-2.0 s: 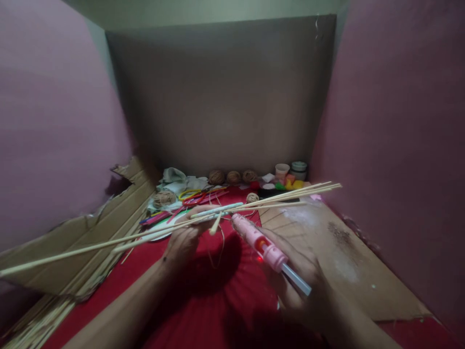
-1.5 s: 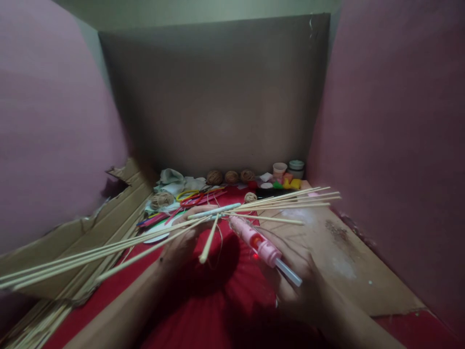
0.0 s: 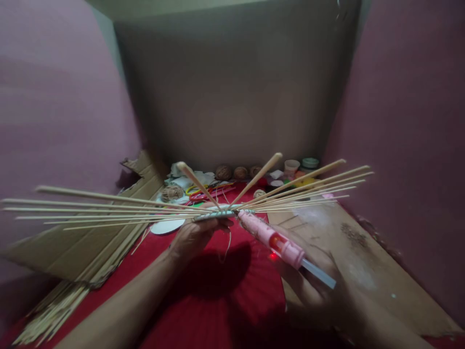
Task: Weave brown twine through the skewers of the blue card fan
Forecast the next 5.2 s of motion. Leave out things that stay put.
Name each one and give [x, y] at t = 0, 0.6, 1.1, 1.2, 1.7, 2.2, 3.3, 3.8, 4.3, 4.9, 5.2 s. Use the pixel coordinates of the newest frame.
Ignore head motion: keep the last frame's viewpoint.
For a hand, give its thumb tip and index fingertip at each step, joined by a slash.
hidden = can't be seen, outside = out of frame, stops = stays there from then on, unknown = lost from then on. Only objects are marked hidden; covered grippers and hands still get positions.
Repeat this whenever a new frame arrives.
pink hot glue gun: [272, 239] [278, 239] [279, 239] [281, 239] [283, 236] [284, 233] [288, 230] stops
right hand: [282, 259]/[266, 234] [284, 253]/[267, 225] [287, 255]/[266, 236] [288, 256]/[269, 233] [288, 254]/[273, 237] [287, 254]/[270, 230] [289, 247]/[280, 248] [291, 245]/[283, 249] [290, 245]/[280, 246] [290, 245]/[278, 244] [289, 246]/[272, 237]

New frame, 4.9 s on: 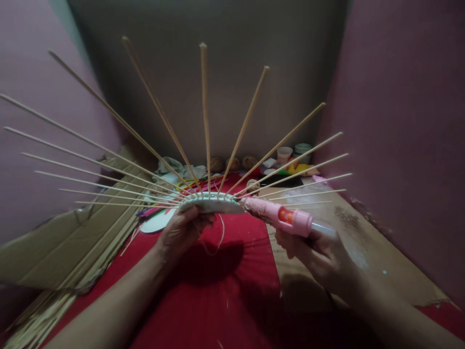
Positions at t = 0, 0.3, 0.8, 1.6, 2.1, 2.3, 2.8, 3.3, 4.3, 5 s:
left hand: [201, 210]/[205, 203] [203, 210]/[205, 205] [211, 209]/[211, 208] [204, 209]/[206, 205] [213, 213]/[210, 208] [211, 213]/[211, 209] [213, 216]/[214, 215] [212, 215]/[214, 213] [210, 212]/[209, 209] [211, 213]/[211, 209]
right hand: [281, 233]/[269, 233] [280, 234]/[263, 226] [279, 236]/[261, 217] [278, 236]/[262, 220] [275, 235]/[256, 219] [272, 235]/[255, 212] [272, 240]/[258, 228] [271, 240]/[261, 235] [273, 238]/[254, 220] [272, 240]/[259, 227]

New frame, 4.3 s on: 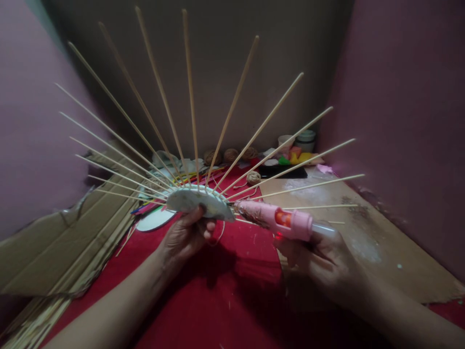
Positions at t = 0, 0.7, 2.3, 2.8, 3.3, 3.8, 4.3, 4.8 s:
left hand: [206, 208]/[205, 206] [207, 210]/[207, 206] [205, 204]/[204, 204] [202, 200]/[203, 201] [200, 200]/[201, 200] [199, 199]/[200, 200] [196, 198]/[199, 199] [193, 201]/[199, 198]
right hand: [276, 240]/[253, 218] [274, 242]/[259, 227] [275, 244]/[257, 224] [274, 243]/[256, 217] [274, 244]/[257, 211] [274, 244]/[256, 215] [276, 245]/[259, 218] [274, 244]/[257, 224]

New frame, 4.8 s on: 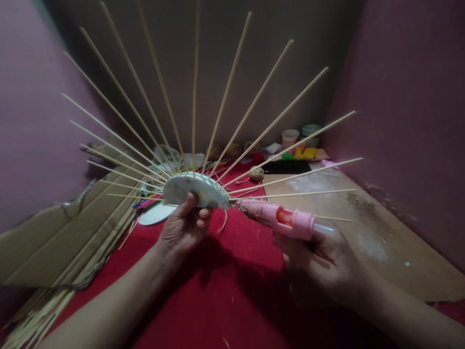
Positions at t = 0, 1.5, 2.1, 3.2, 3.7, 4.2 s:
blue card fan with skewers: [195, 190] [194, 189] [193, 189] [191, 186] [171, 177] [202, 195]
pink hot glue gun: [279, 217] [273, 221] [275, 222] hidden [350, 210] [369, 228]
brown twine: [226, 219] [224, 218] [224, 218] [223, 215] [216, 208] hidden
left hand: [193, 196]/[199, 193] [192, 193]/[195, 195] [190, 195]/[194, 195] [189, 191]/[192, 191] [180, 189]/[178, 181] [210, 203]/[212, 204]
right hand: [276, 242]/[258, 220] [275, 242]/[253, 212] [275, 243]/[254, 207] unknown

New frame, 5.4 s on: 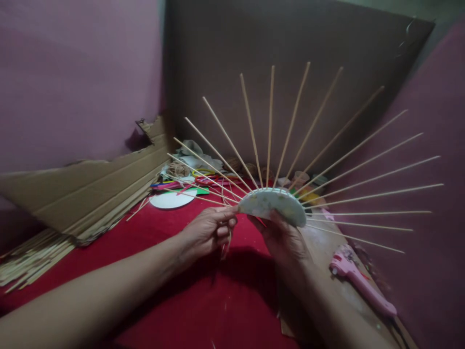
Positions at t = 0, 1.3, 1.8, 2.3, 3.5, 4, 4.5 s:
blue card fan with skewers: [272, 205] [279, 209] [268, 215] [278, 207] [255, 205] [246, 198] [206, 155]
brown twine: [227, 242] [230, 216] [228, 215] [244, 213] [244, 227] [256, 212] [264, 185]
left hand: [240, 211]/[238, 216] [228, 206]/[224, 210] [233, 210]/[239, 212] [247, 217]/[251, 216] [246, 211]/[245, 210] [241, 203]/[241, 202] [197, 162]/[195, 161]
right hand: [270, 213]/[276, 200] [278, 213]/[287, 200] [263, 222]/[268, 206] [270, 212]/[275, 197] [256, 226]/[254, 234] [270, 204]/[268, 208] [310, 196]/[312, 201]

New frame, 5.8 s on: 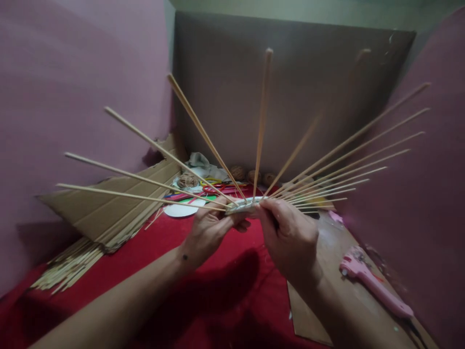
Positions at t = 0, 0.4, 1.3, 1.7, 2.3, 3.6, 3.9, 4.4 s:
blue card fan with skewers: [247, 206] [249, 208] [251, 209] [255, 208] [255, 206] [222, 201] [212, 193] [211, 193]
brown twine: [256, 204] [260, 205] [268, 204] [265, 212] [282, 211] [260, 204] [251, 203] [248, 216]
left hand: [247, 211]/[248, 209] [246, 214]/[247, 213] [247, 215]/[246, 210] [247, 213]/[250, 214] [239, 203]/[242, 204] [240, 206]/[235, 197] [226, 193]/[221, 184] [223, 192]/[219, 183]
right hand: [262, 207]/[259, 212] [270, 207]/[266, 216] [272, 204]/[274, 210] [272, 208]/[276, 213] [285, 202]/[283, 207] [259, 199]/[262, 206] [252, 199]/[251, 202] [251, 226]/[240, 230]

